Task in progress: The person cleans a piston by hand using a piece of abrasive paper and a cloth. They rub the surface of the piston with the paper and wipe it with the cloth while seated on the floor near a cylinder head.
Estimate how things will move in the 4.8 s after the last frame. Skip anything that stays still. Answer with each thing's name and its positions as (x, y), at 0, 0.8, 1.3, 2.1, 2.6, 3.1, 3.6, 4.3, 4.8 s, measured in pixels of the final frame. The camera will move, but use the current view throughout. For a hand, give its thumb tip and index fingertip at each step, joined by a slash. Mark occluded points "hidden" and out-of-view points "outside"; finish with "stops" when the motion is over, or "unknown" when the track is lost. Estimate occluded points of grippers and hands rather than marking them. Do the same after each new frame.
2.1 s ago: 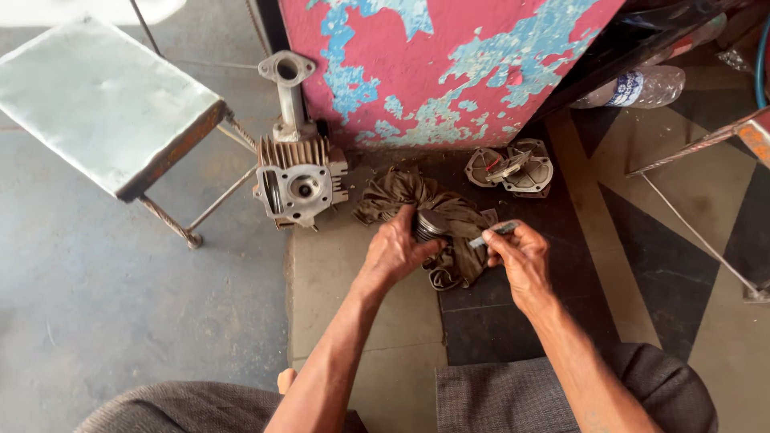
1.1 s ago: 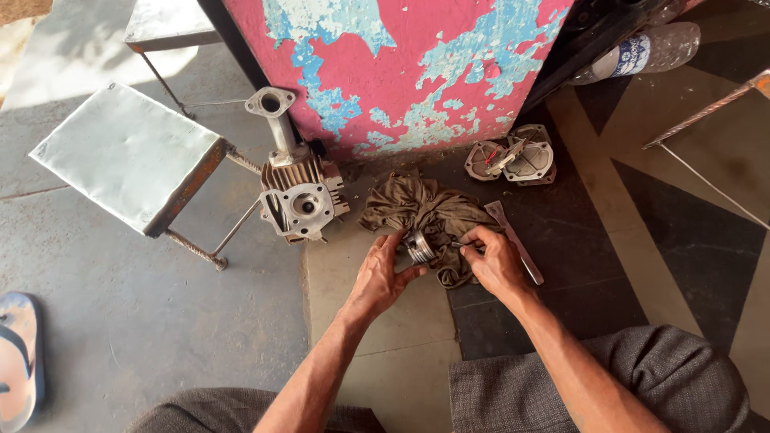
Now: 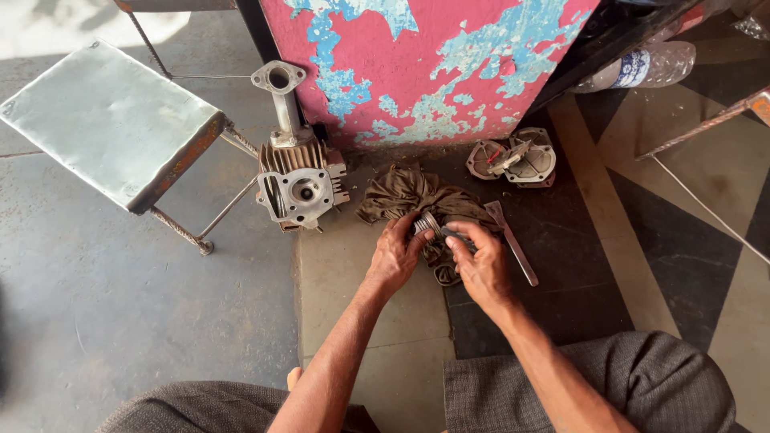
metal piston: (425, 226) (422, 225) (423, 224) (431, 234) (432, 241) (432, 243) (430, 243) (427, 236) (424, 232)
grey abrasive strip: (451, 233) (444, 230) (445, 233) (456, 237) (457, 241) (457, 242) (463, 249) (465, 243) (467, 243)
left hand: (431, 230)/(416, 211) (428, 227)/(414, 213) (428, 226)/(415, 214) (442, 251)/(421, 218) (442, 263)/(421, 226) (443, 262)/(423, 221) (436, 266)/(423, 225) (436, 253)/(419, 221) (431, 250)/(416, 218)
right hand: (446, 242)/(444, 228) (444, 233)/(445, 221) (446, 239)/(445, 227) (454, 243)/(452, 229) (454, 249)/(453, 236) (453, 250)/(453, 238) (461, 253)/(464, 243) (459, 248)/(461, 239) (463, 248)/(464, 236)

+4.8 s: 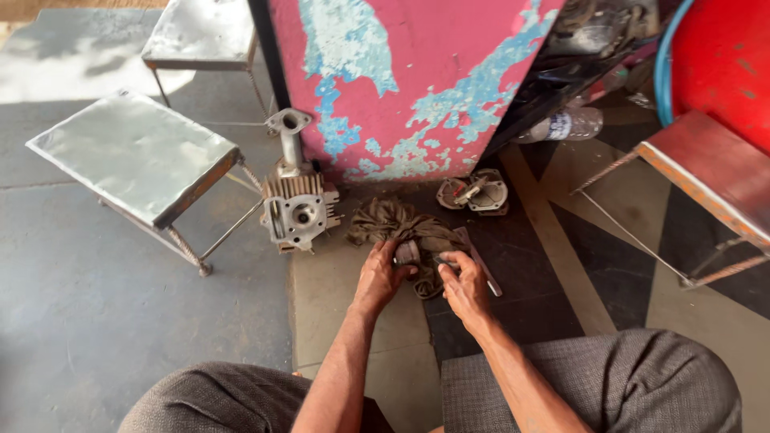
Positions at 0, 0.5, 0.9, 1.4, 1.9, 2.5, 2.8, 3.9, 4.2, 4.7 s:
grey abrasive strip: (443, 261) (427, 256) (424, 254) (423, 253) (428, 256) (424, 259) (417, 251) (429, 254) (435, 258) (425, 251)
left hand: (414, 268)/(400, 241) (416, 272)/(403, 240) (415, 274)/(402, 240) (415, 275)/(402, 241) (420, 264)/(401, 238) (415, 270)/(401, 240) (414, 271)/(399, 241) (415, 271)/(398, 241) (409, 244)/(397, 248) (402, 248)/(394, 238)
right hand: (440, 265)/(440, 256) (426, 260)/(428, 250) (426, 257)/(426, 248) (425, 254)/(425, 246) (428, 259)/(429, 251) (423, 262)/(421, 251) (420, 254)/(418, 245) (430, 254)/(425, 241) (438, 264)/(435, 254) (432, 254)/(430, 252)

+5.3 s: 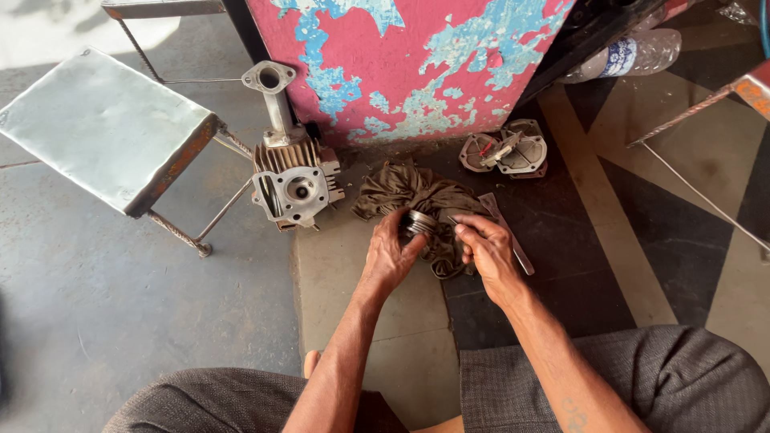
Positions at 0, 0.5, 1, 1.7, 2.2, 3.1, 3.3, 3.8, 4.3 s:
grey abrasive strip: (457, 221) (437, 222) (434, 221) stops
right hand: (458, 231)/(453, 220) (442, 232)/(444, 221) (447, 233)/(440, 222) (439, 235)/(442, 232) (438, 236)/(442, 234) (439, 232)/(442, 223) stops

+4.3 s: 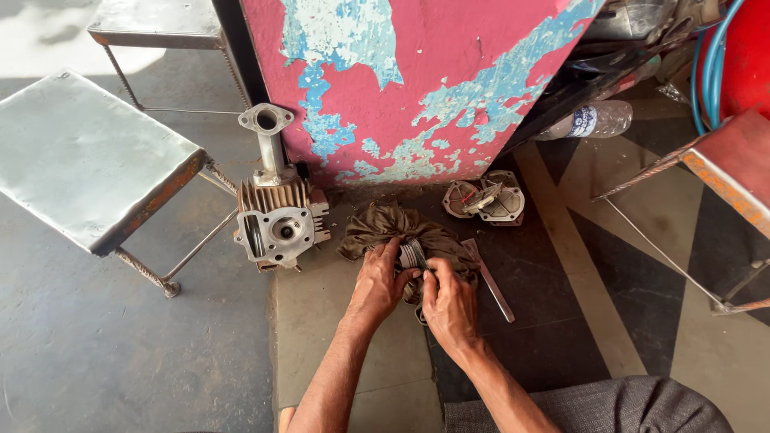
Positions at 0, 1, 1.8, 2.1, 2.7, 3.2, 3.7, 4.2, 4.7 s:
right hand: (426, 272)/(429, 263) (433, 272)/(432, 250) (431, 277)/(431, 255) (430, 279)/(431, 260) (432, 279)/(433, 261) (429, 278)/(429, 258) (429, 281)/(428, 260) (434, 288)/(436, 268) (429, 283)/(430, 263)

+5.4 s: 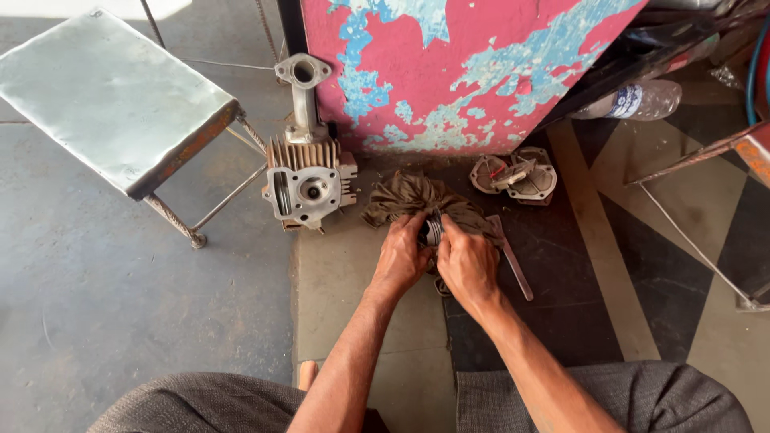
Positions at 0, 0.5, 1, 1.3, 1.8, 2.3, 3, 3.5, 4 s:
grey abrasive strip: (439, 220) (442, 226) (450, 239) (452, 239) (446, 229) (452, 236) stops
left hand: (428, 249)/(425, 211) (435, 251)/(422, 212) (443, 250)/(419, 219) (445, 255)/(419, 229) (438, 258)/(422, 226) stops
right hand: (445, 234)/(445, 214) (449, 253)/(448, 231) (457, 259)/(458, 239) (458, 261)/(459, 241) (456, 248)/(455, 228) (460, 261)/(459, 242) (465, 258)/(463, 240) (459, 252)/(458, 237) (461, 252)/(458, 238)

